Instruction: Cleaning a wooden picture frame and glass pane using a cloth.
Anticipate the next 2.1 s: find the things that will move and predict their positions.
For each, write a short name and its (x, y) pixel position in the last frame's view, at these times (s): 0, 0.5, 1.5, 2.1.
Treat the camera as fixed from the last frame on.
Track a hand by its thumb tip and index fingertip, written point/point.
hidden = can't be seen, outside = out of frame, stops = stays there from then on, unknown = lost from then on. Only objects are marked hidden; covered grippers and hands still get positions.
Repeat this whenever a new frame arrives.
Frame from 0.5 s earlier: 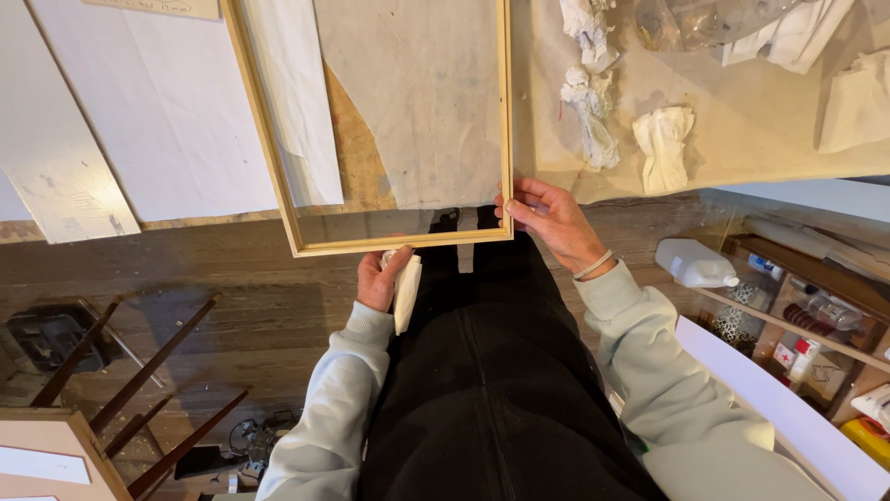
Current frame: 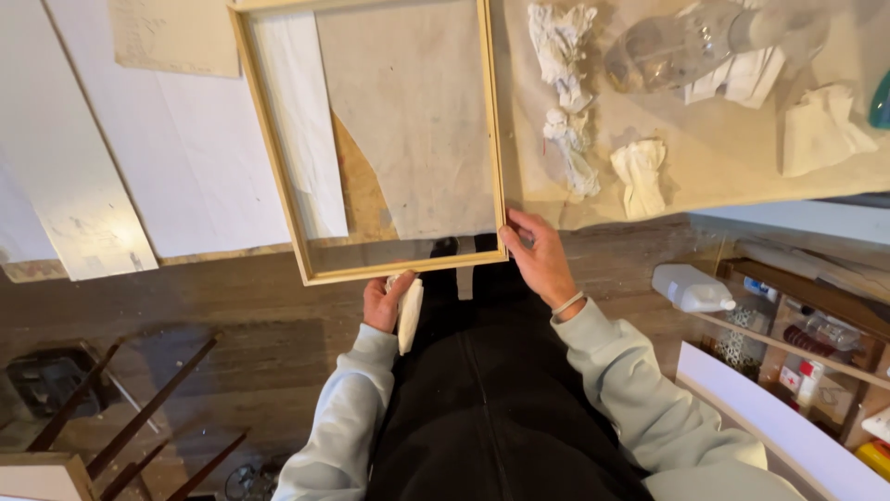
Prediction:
wooden picture frame with glass pane: (378, 139) (398, 137) (389, 141) (389, 141)
folded white cleaning cloth: (407, 313) (417, 301) (463, 219) (491, 193)
left hand: (408, 275)/(408, 265) (419, 267)/(424, 259) (465, 213)/(460, 173) (441, 203)/(403, 160)
right hand: (501, 232)/(503, 211) (506, 246)/(516, 212) (516, 256)/(515, 231) (508, 216)/(532, 167)

